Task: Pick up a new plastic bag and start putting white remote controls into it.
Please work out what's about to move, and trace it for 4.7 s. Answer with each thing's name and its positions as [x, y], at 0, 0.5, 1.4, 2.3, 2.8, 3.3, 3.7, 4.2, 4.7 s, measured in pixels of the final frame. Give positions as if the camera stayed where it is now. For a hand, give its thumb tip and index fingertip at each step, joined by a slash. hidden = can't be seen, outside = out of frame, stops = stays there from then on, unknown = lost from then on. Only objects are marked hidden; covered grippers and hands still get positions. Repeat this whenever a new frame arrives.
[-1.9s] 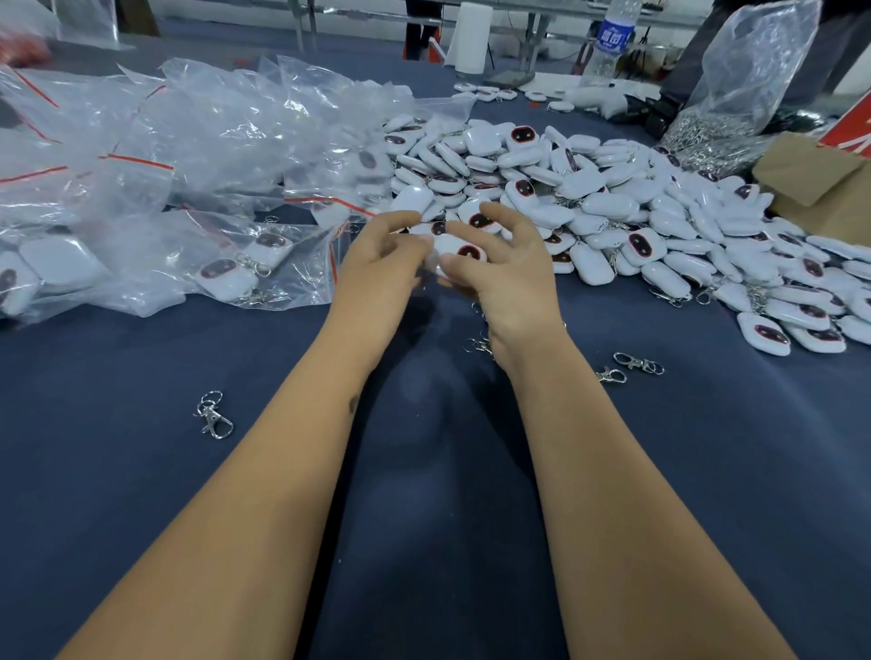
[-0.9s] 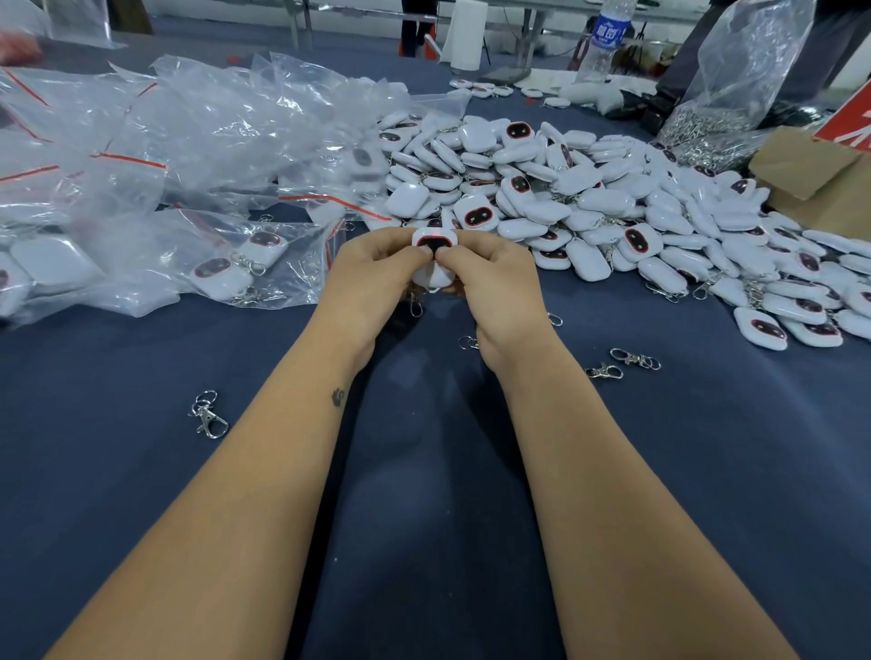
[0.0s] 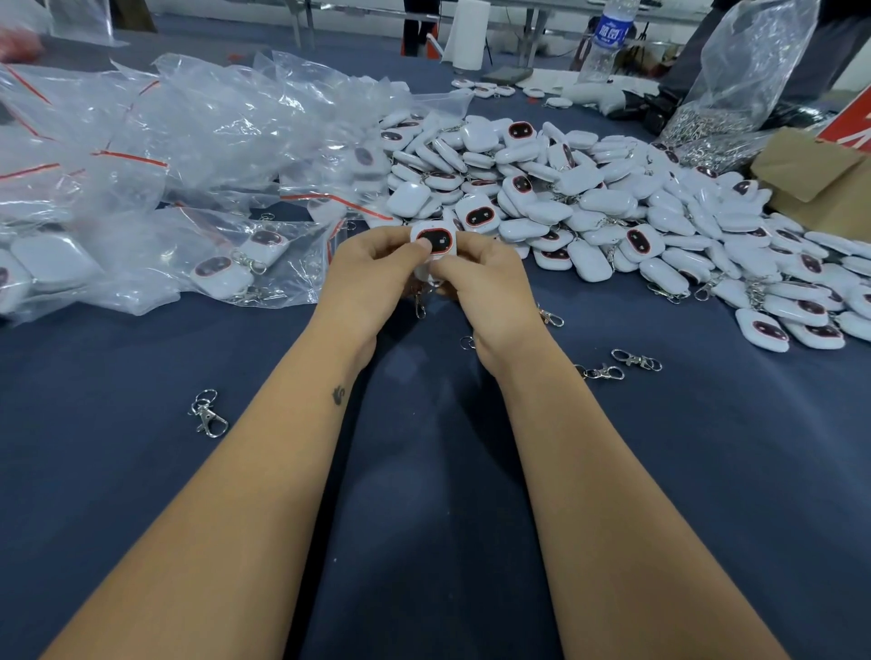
clear zip bag with red seal: [256, 257] [256, 257] [247, 254] [284, 263] [336, 258] [298, 264] [252, 254] stops
white keychain remote: [433, 249] [435, 247] [456, 239] [439, 225] [398, 254] hidden hidden hidden hidden
white keychain remote: [591, 260] [591, 260] [591, 260] [591, 260] [591, 260] [591, 260] [591, 255] [510, 246] [437, 244]
left hand: [421, 247]/[435, 242] [425, 247]/[434, 236] [332, 275]/[319, 246] [394, 239]/[400, 252] [371, 217]/[386, 208] [409, 255]/[413, 251] [349, 278]/[332, 257] [412, 267]/[447, 257] [419, 241]/[421, 216]
right hand: [430, 273]/[414, 247] [428, 261]/[422, 243] [447, 258]/[447, 240] [418, 241]/[436, 227] [420, 227]/[409, 272] [431, 273]/[407, 260] [529, 278]/[572, 238] [503, 246]/[508, 228] [451, 236]/[468, 206]

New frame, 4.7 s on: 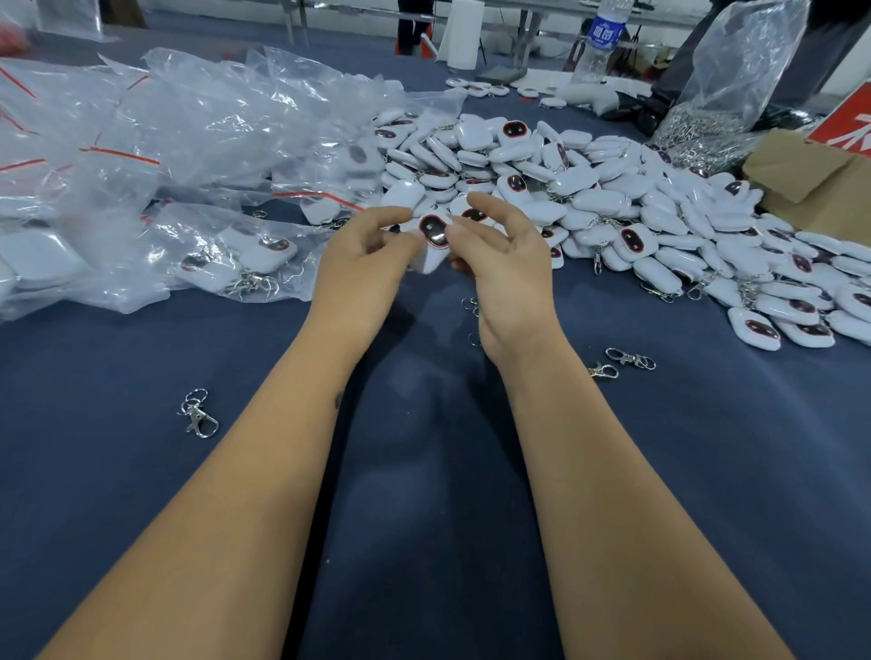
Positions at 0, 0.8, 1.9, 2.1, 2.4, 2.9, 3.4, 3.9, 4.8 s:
clear zip bag with red seal: [245, 254] [245, 254] [245, 254] [245, 254] [245, 254] [245, 254] [231, 248] [305, 249] [348, 270]
white keychain remote: [431, 240] [424, 258] [423, 256] [422, 246] [423, 247] [422, 247] [450, 238] [470, 221] [429, 262]
left hand: [414, 238]/[416, 212] [419, 257]/[425, 272] [413, 251]/[429, 246] [407, 247]/[424, 243] [407, 246]/[424, 238] [402, 242]/[419, 229] [326, 280]/[327, 273] [401, 255]/[382, 278] [209, 198]/[258, 182]
right hand: [446, 233]/[463, 203] [422, 254]/[418, 247] [428, 255]/[420, 243] [415, 264]/[410, 244] [413, 271]/[411, 248] [409, 267]/[413, 251] [436, 256]/[444, 244] [444, 227]/[466, 216] [420, 270]/[411, 270]

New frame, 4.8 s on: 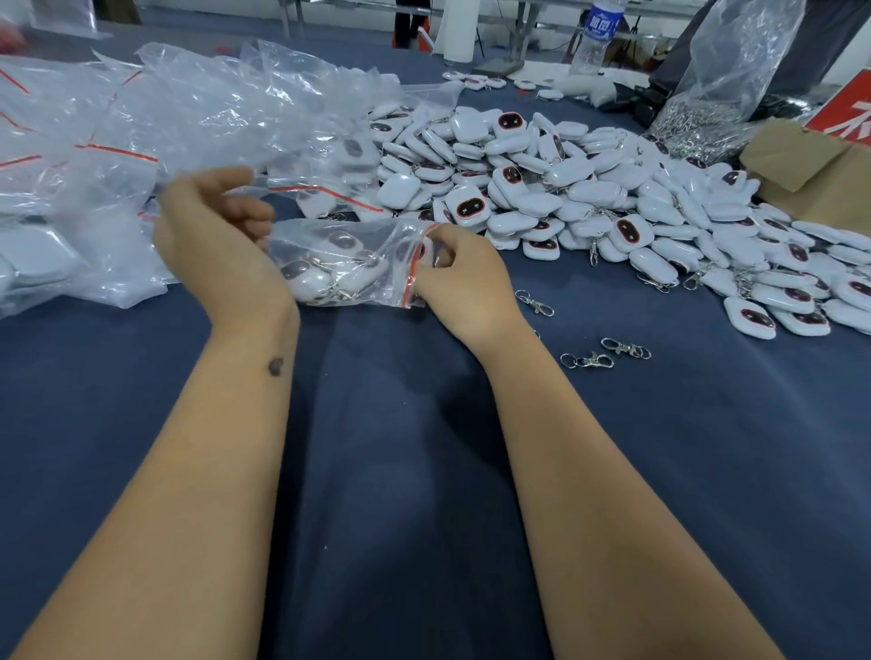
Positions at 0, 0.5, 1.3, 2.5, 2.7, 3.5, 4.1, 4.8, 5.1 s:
clear zip bag with red seal: [343, 263] [299, 268] [220, 271] [227, 271] stops
white keychain remote: hidden hidden hidden [451, 224] [424, 219] [425, 239] [425, 237] stops
left hand: [204, 192]/[252, 176] [418, 218]/[438, 224] [364, 269]/[306, 233] [458, 261]/[469, 227] [427, 223]/[438, 247] [417, 236]/[424, 227] [417, 234]/[420, 224] [411, 229]/[424, 219] [404, 229]/[433, 223]
right hand: [416, 263]/[407, 262] [409, 273]/[400, 286] [527, 255]/[557, 202] [475, 205]/[457, 211] [455, 212]/[439, 202] [429, 240]/[411, 235] [427, 240]/[416, 233] [422, 254]/[412, 250] [429, 246]/[418, 252]

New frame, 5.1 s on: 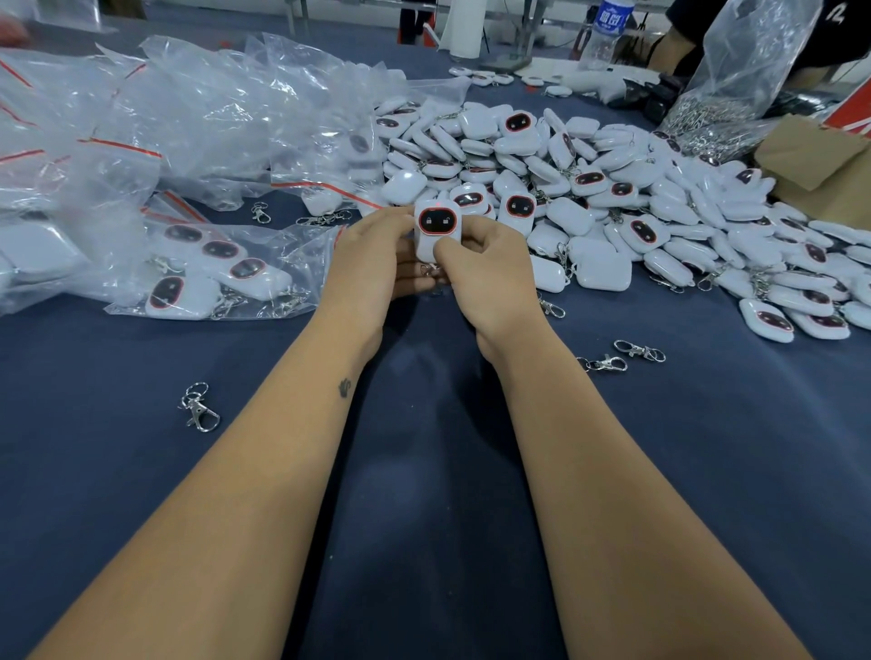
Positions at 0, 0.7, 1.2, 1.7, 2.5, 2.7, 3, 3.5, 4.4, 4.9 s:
clear zip bag with red seal: [231, 269] [231, 269] [271, 273] [271, 272] [275, 271] [274, 272] [278, 273] [249, 262] stops
white keychain remote: [437, 229] [446, 228] [456, 214] [459, 224] [405, 245] hidden hidden hidden hidden hidden
white keychain remote: hidden hidden hidden hidden [500, 255] [500, 255] [500, 255] [483, 253] [444, 225] [413, 226]
left hand: [412, 227]/[442, 221] [346, 232]/[324, 182] [383, 246]/[393, 218] [374, 249]/[383, 208] [378, 227]/[389, 187] [367, 216]/[375, 184] [401, 219]/[405, 199] [360, 270]/[342, 262] [423, 228]/[447, 198] [417, 230]/[418, 217]
right hand: [438, 244]/[426, 250] [437, 248]/[436, 235] [432, 226]/[446, 209] [446, 217]/[459, 218] [391, 250]/[396, 232] [429, 278]/[388, 249] [403, 288]/[392, 281] [478, 270]/[488, 226] [461, 221]/[452, 217] [423, 236]/[424, 221]

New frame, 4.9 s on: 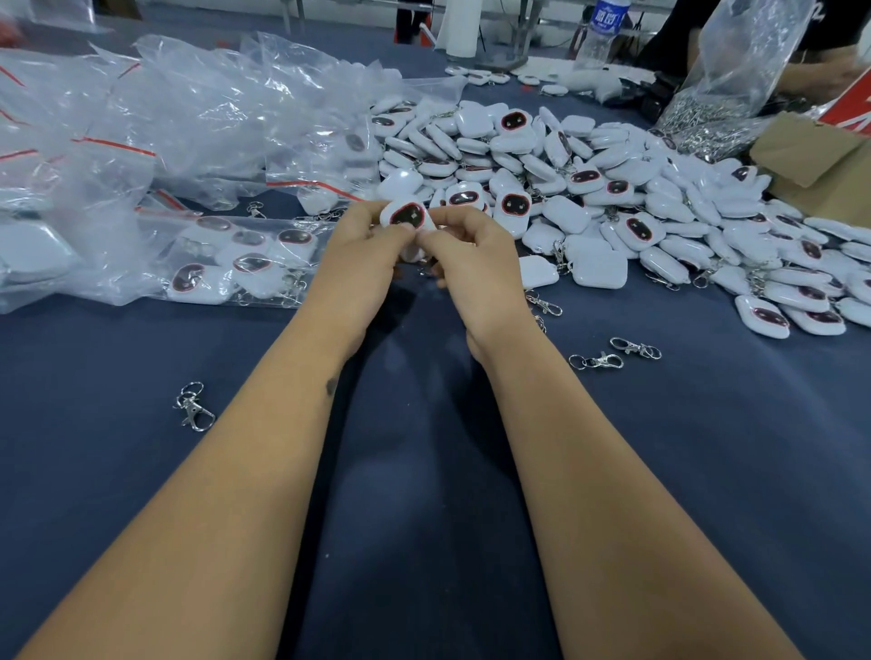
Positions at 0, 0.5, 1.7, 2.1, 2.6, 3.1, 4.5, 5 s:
clear zip bag with red seal: [245, 261] [245, 261] [245, 261] [245, 261] [245, 261] [238, 257] [300, 263] [294, 265]
white keychain remote: [408, 225] [425, 228] [423, 233] [422, 230] [425, 228] [447, 217] hidden hidden
left hand: [413, 228]/[414, 216] [409, 247]/[429, 238] [414, 231]/[436, 228] [412, 228]/[431, 225] [417, 222]/[432, 216] [374, 242]/[360, 232] [452, 244]/[478, 235] [468, 240]/[491, 240]
right hand: [419, 235]/[420, 219] [420, 248]/[418, 235] [426, 230]/[430, 240] [426, 228]/[426, 234] [430, 233]/[426, 231] [449, 220]/[457, 217] [442, 248]/[431, 259] unknown

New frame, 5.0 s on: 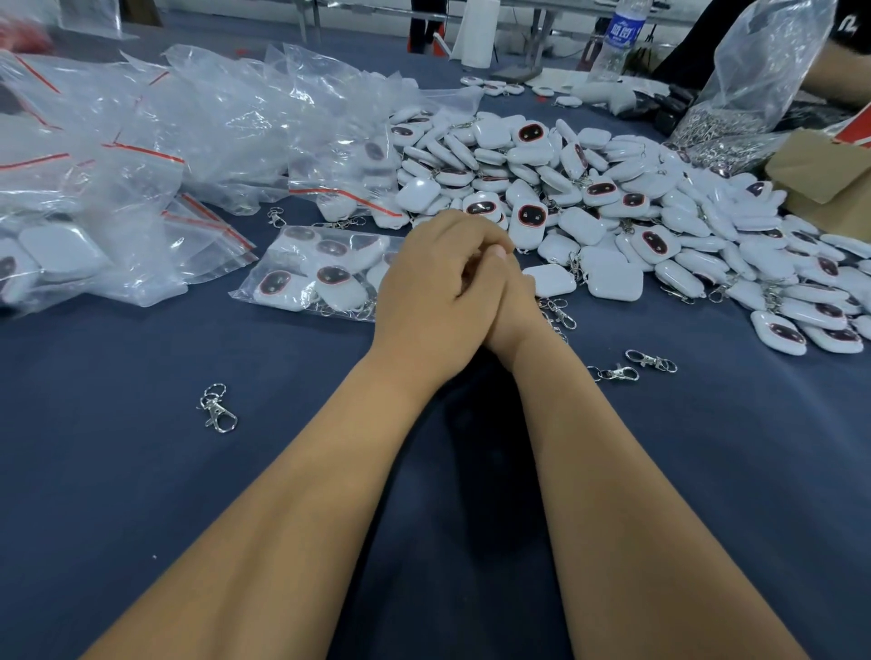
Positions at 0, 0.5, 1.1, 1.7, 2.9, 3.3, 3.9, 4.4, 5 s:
clear zip bag with red seal: [324, 274] [318, 273] [257, 265] [247, 267] [247, 267] [247, 267] [247, 267] [247, 267] [236, 266]
white keychain remote: hidden hidden [454, 251] [481, 231] [444, 250] [444, 246] [442, 245] [445, 238] [471, 234]
left hand: [488, 250]/[511, 251] [473, 224]/[469, 189] [372, 260]/[365, 247] [451, 250]/[458, 214] [433, 244]/[443, 239] [434, 241]/[445, 229] [433, 236]/[443, 225] [433, 233]/[442, 221] [361, 244]/[347, 218]

